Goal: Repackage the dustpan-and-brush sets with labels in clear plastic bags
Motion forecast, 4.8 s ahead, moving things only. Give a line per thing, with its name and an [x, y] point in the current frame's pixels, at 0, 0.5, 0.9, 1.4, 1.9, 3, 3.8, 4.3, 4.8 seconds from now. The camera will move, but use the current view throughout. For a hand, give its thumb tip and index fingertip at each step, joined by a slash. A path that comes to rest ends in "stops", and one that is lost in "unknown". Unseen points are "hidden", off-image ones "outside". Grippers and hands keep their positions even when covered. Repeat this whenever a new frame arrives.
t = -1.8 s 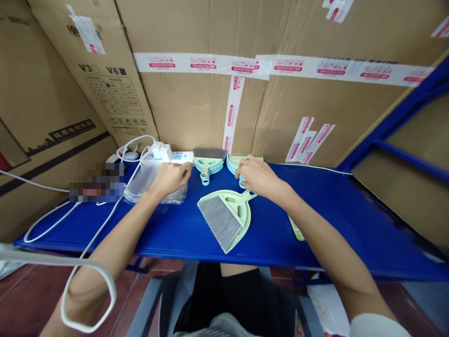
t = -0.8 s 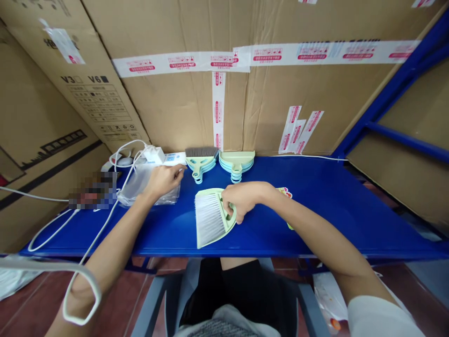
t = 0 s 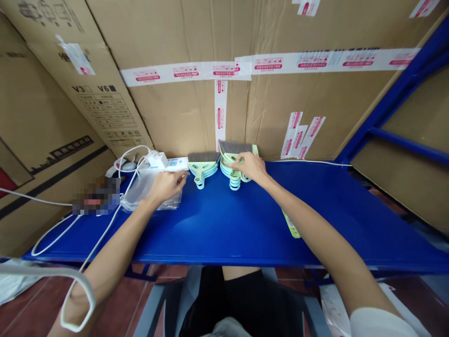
green hand brush with grey bristles: [235, 158] [235, 150] [209, 150] [199, 162] stops
left hand: [185, 177]/[188, 175] [185, 177]/[188, 175] [188, 177]/[192, 170] [191, 179]/[195, 169] [200, 181]/[200, 170] [204, 186]/[206, 175] [202, 180]/[201, 175] [200, 185]/[204, 175] [202, 187]/[204, 172]
right hand: [230, 165]/[237, 164] [229, 154]/[234, 154] [199, 175]/[204, 163] [205, 166]/[208, 158] [231, 177]/[232, 174] [236, 188]/[232, 173] [272, 201]/[282, 188] [265, 182]/[271, 169] [258, 167]/[255, 166]

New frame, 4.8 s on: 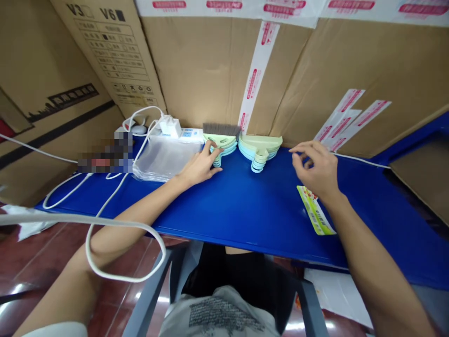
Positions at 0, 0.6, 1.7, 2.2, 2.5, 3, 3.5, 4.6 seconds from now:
green hand brush with grey bristles: [220, 138] [223, 140] [222, 140] [224, 144] [220, 148] [225, 145] [228, 139] [224, 142]
left hand: [219, 167]/[223, 151] [220, 165]/[220, 147] [219, 166]/[219, 153] [216, 154]/[216, 145] [227, 174]/[231, 161] [231, 170]/[223, 149] [222, 163]/[228, 150] [219, 163]/[221, 143]
right hand: [295, 155]/[288, 153] [324, 148]/[316, 146] [267, 182]/[255, 170] [273, 174]/[265, 164] [271, 174]/[264, 166] [274, 175]/[264, 169] [273, 176]/[265, 171] [271, 177]/[263, 173]

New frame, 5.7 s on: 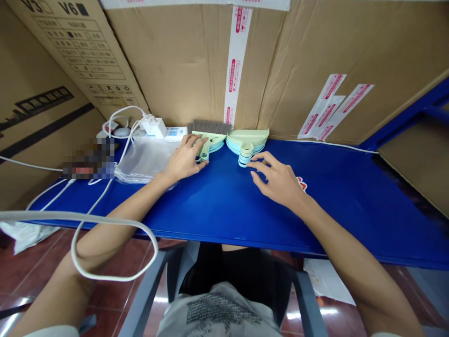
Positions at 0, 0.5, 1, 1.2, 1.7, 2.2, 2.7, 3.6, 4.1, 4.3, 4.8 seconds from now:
light green dustpan: [248, 138] [248, 138] [246, 139] [245, 135] [246, 165] [207, 200] [244, 195] [260, 195] stops
light green dustpan: hidden hidden hidden [235, 139] [226, 174] [207, 206] [200, 216] [202, 197] [204, 192] stops
left hand: [207, 162]/[209, 140] [212, 155]/[209, 136] [194, 142]/[198, 136] [193, 142]/[198, 135] [183, 132]/[187, 130] [203, 149]/[206, 151] [226, 212]/[239, 195] [212, 187]/[220, 187] [213, 183]/[224, 183] stops
right hand: [254, 172]/[247, 168] [253, 164]/[248, 152] [243, 153]/[246, 156] [249, 141]/[252, 147] [243, 211]/[245, 219] [199, 258]/[210, 259] [253, 255]/[245, 243] [265, 230]/[259, 231] [256, 187]/[247, 175] [258, 188]/[246, 179] [258, 190]/[250, 177]

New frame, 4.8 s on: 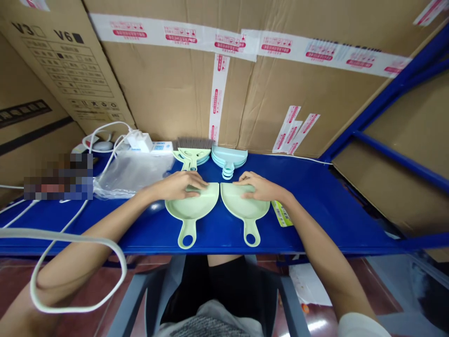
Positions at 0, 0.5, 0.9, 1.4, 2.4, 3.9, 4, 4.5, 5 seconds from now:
green hand brush with grey bristles: [194, 152] [194, 152] [194, 152] [196, 151] [194, 150] [233, 170] [232, 174] [291, 147] [279, 145]
green hand brush with grey bristles: [182, 156] [182, 156] [182, 156] hidden hidden [231, 174] [229, 180] [225, 148] [229, 160]
left hand: [200, 194]/[209, 191] [204, 184]/[208, 186] [203, 178]/[208, 180] [193, 171]/[187, 165] [189, 161]/[189, 159] [205, 180]/[201, 187] [207, 183]/[203, 189] [199, 168]/[188, 174] [204, 177]/[195, 183]
right hand: [241, 197]/[233, 185] [277, 193]/[270, 189] [277, 197]/[276, 192] [270, 169]/[268, 169] [263, 166]/[261, 168] [247, 178]/[246, 160] [233, 194]/[227, 173] [308, 147]/[300, 153] [289, 149]/[289, 150]

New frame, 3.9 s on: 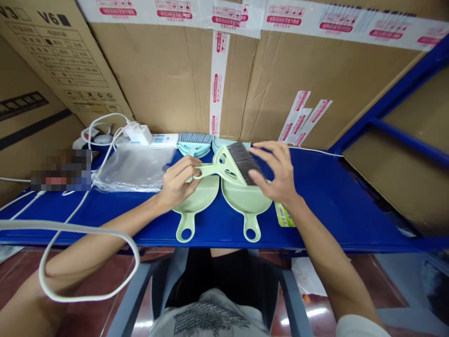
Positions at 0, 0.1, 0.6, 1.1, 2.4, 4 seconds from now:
green hand brush with grey bristles: [233, 164] [231, 168] [297, 140] [284, 138] [260, 148] hidden
green hand brush with grey bristles: [230, 168] [228, 174] [223, 141] [229, 154] [226, 159] [188, 156]
left hand: [203, 174]/[198, 181] [205, 177]/[200, 184] [196, 162]/[184, 168] [202, 171]/[193, 178] [203, 172]/[197, 176] [190, 147]/[179, 147]
right hand: [247, 172]/[247, 153] [233, 190]/[226, 168] [316, 138]/[307, 146] [295, 141]/[295, 143] [266, 151]/[271, 153] unknown

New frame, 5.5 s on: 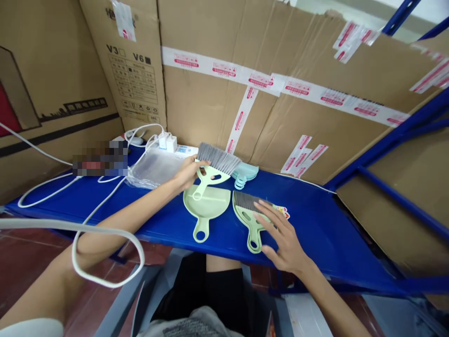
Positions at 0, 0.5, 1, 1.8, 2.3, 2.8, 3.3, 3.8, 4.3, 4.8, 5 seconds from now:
green hand brush with grey bristles: [251, 213] [262, 203] stops
green hand brush with grey bristles: [213, 168] [246, 165] [241, 169] [219, 189] [201, 205] [203, 205] [207, 200] [210, 198] [210, 199] stops
left hand: [215, 164]/[204, 159] [219, 160]/[219, 155] [225, 190]/[221, 187] [221, 194]/[226, 191] [213, 173]/[221, 165] [210, 162]/[211, 158] [216, 170]/[217, 167] [207, 174]/[215, 177] stops
right hand: [254, 240]/[251, 210] [251, 177]/[247, 172] [252, 179]/[245, 183] [237, 196]/[228, 186] [222, 211]/[214, 201] [220, 213]/[213, 200] [224, 204]/[217, 198] [215, 244]/[201, 221] [215, 236]/[203, 230] [212, 238]/[208, 235] [212, 237]/[208, 234]

